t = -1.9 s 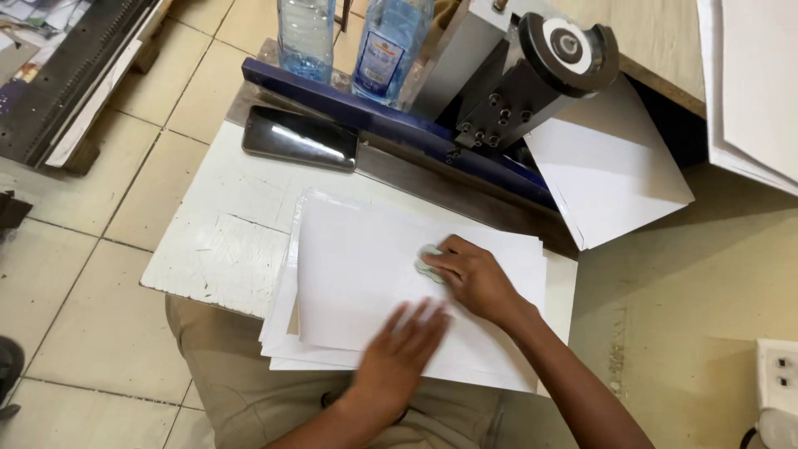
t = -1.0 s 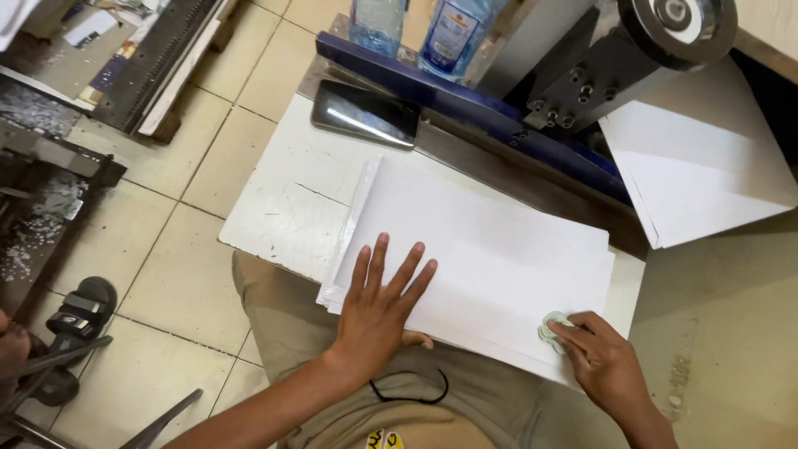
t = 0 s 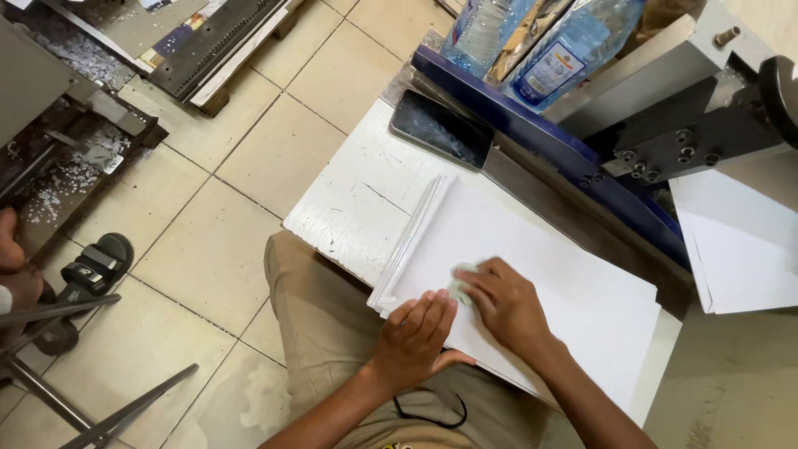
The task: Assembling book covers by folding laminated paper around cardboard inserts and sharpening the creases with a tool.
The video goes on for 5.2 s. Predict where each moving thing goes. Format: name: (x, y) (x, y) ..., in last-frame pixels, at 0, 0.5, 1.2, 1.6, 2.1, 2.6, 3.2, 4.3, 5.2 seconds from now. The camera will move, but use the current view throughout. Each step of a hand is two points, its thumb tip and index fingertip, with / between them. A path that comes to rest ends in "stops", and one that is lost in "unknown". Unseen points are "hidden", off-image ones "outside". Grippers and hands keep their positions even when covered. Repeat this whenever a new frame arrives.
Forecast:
small pale green cloth: (463, 284) (417, 223) (501, 162) (513, 175) (456, 193) (428, 276) (495, 346) hidden (505, 300)
left hand: (479, 360)/(453, 302) (482, 359)/(449, 319) (479, 360)/(450, 323) (397, 300)/(357, 269) (440, 328)/(388, 256) (437, 330)/(393, 260) (434, 336)/(391, 264) (462, 363)/(482, 307) (480, 360)/(485, 304)
right hand: (463, 285)/(458, 267) (416, 235)/(410, 225) (507, 154)/(507, 164) (503, 176)/(502, 167) (461, 201)/(456, 179) (430, 295)/(420, 278) (493, 352)/(485, 342) (493, 356)/(483, 347) (505, 301)/(514, 316)

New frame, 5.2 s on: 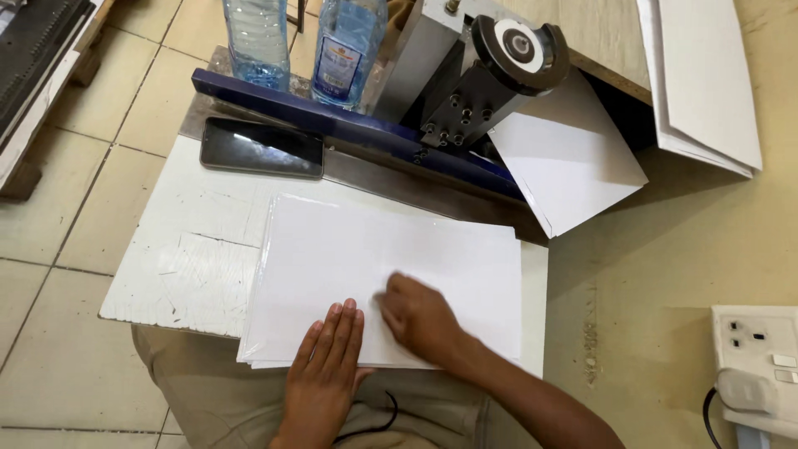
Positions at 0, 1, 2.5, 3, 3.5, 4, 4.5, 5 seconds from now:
small pale green cloth: (379, 301) (438, 249) (236, 356) (283, 295) (379, 316) (380, 365) (422, 246) (417, 234)
left hand: (377, 367)/(357, 315) (374, 366)/(360, 315) (368, 363)/(359, 312) (369, 373)/(356, 327) (361, 373)/(327, 305) (361, 372)/(329, 305) (367, 370)/(332, 304) (366, 367)/(332, 305)
right hand: (379, 302)/(392, 313) (438, 255)/(436, 257) (246, 342)/(244, 351) (284, 309)/(277, 299) (375, 317)/(371, 311) (383, 362)/(379, 356) (421, 251)/(415, 252) (421, 241)/(417, 244)

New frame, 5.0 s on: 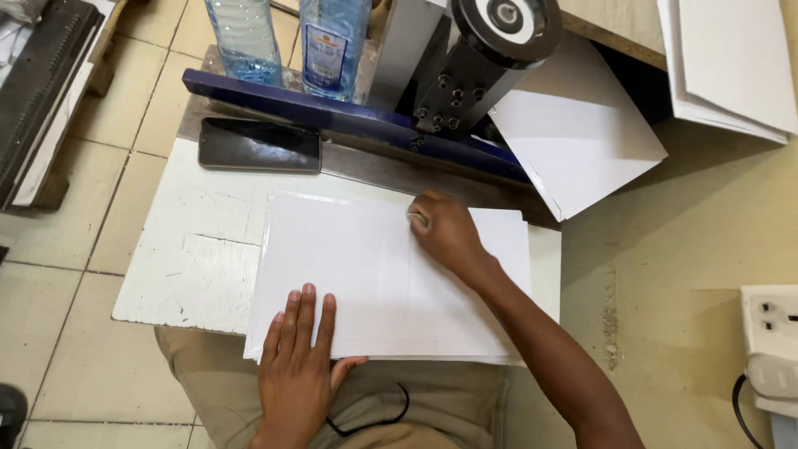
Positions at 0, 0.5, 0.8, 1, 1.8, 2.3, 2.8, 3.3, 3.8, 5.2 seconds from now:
small pale green cloth: (416, 218) (447, 303) (441, 317) (509, 308) (510, 390) (517, 381) (524, 370) (563, 373) (624, 377) (725, 176)
white lined book cover: (389, 279) (389, 279) (389, 279) (389, 279) (389, 279) (387, 286) (388, 289) (403, 287) (491, 252) (681, 13)
left hand: (368, 356)/(329, 297) (367, 356)/(327, 297) (367, 355)/(324, 295) (365, 355)/(324, 296) (357, 364)/(317, 305) (298, 340)/(236, 294) (290, 351)/(240, 312) (287, 370)/(254, 337) (446, 279)/(415, 170) outside
right hand: (421, 225)/(417, 229) (439, 296)/(442, 300) (439, 307)/(439, 305) (501, 302)/(499, 304) (513, 380)/(513, 385) (491, 335)/(527, 301) (516, 355)/(521, 354) (555, 346)/(549, 349) (665, 350)/(662, 324) outside/(769, 156)

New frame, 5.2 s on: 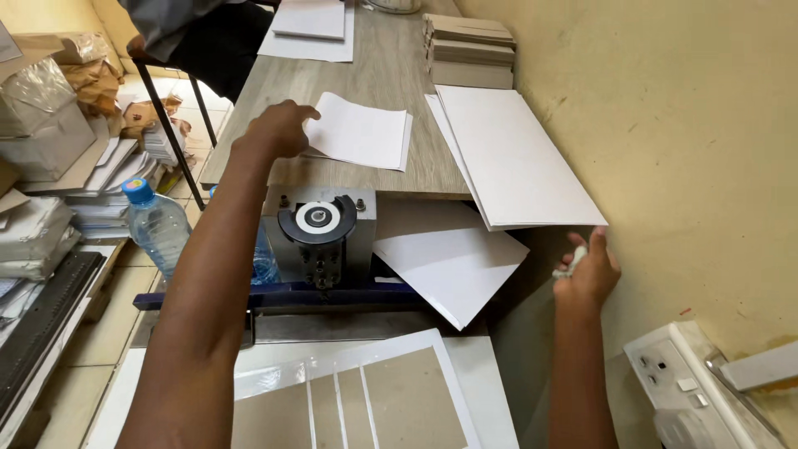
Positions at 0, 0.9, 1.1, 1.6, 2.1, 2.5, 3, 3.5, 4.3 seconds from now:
small pale green cloth: (571, 262) (473, 382) stops
thin white paper sheet: (358, 131) (347, 120) (337, 188) outside outside outside (345, 422) (342, 421) (318, 411)
left hand: (297, 139)/(317, 119) (271, 87)/(278, 89) (222, 158)/(234, 158) outside outside (166, 437)/outside (202, 402)/(209, 404) (211, 406)/(203, 395) (204, 413)/(196, 398)
right hand: (605, 227)/(592, 240) (434, 247)/(449, 219) (431, 197)/(446, 177) (424, 439)/(425, 419) outside (455, 371)/(468, 394) (467, 355)/(480, 363) (461, 359)/(462, 364) (438, 343)/(443, 355)

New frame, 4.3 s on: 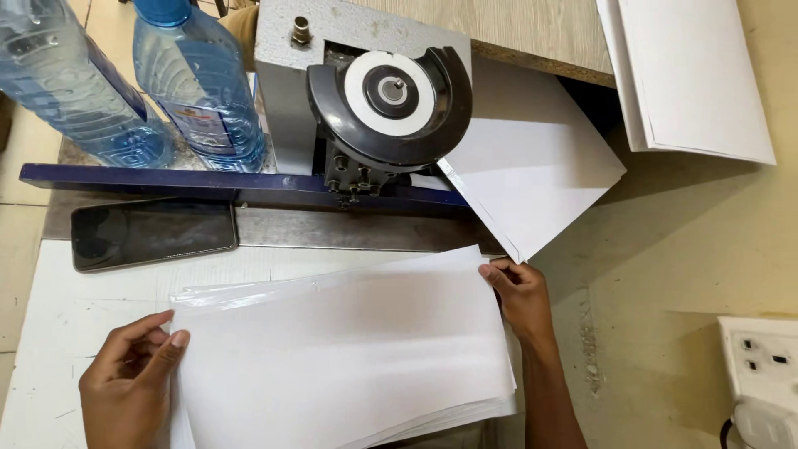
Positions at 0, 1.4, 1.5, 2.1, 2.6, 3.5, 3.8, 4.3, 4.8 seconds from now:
thin white paper sheet: (343, 355) (329, 414) (329, 412) (323, 416) (348, 410) (361, 408) (364, 367) (340, 351) (361, 345)
laminated cover with brown cardboard inserts: (352, 342) (352, 342) (352, 342) (352, 342) (352, 342) (352, 342) (352, 342) outside outside
left hand: (182, 336)/(166, 316) (147, 387)/(157, 403) (145, 388)/(154, 403) (138, 390)/(146, 401) (192, 382)/(164, 336) (414, 403)/(375, 343) (406, 367)/(361, 309) (153, 372)/(154, 351) (176, 390)/(155, 403)
right hand: (482, 267)/(484, 279) (501, 346)/(505, 332) (501, 346)/(505, 335) (500, 347)/(506, 356) (480, 331)/(491, 320) (485, 436)/(517, 391) (509, 387)/(540, 347) (499, 344)/(498, 332) (506, 284)/(499, 288)

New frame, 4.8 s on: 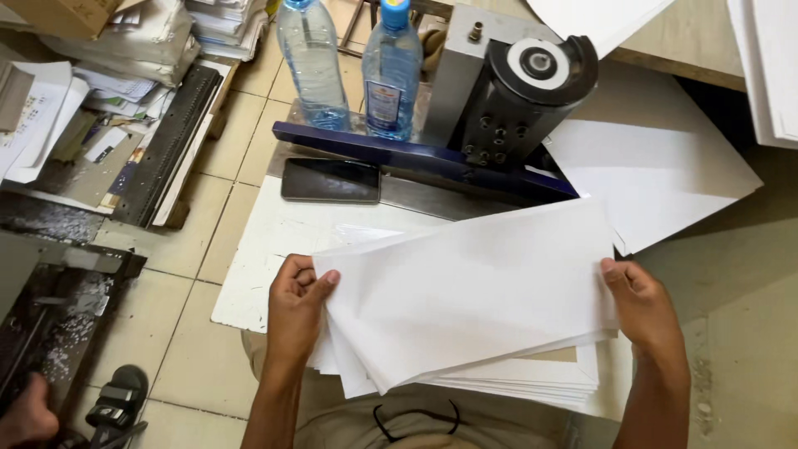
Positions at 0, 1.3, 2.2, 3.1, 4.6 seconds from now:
small pale green cloth: (604, 302) (604, 302) (604, 302) (498, 381) (343, 378)
thin white paper sheet: (464, 287) (478, 305) (442, 303) stops
laminated cover with brown cardboard inserts: (499, 353) (483, 375) hidden hidden hidden
left hand: (336, 272)/(322, 278) (377, 266)/(342, 222) (451, 324)/(429, 262) (506, 403)/(500, 323) (421, 368)/(415, 330)
right hand: (607, 261)/(599, 271) (590, 285)/(607, 313) (575, 372)/(593, 386) (501, 379)/(496, 368) (366, 348)/(348, 341)

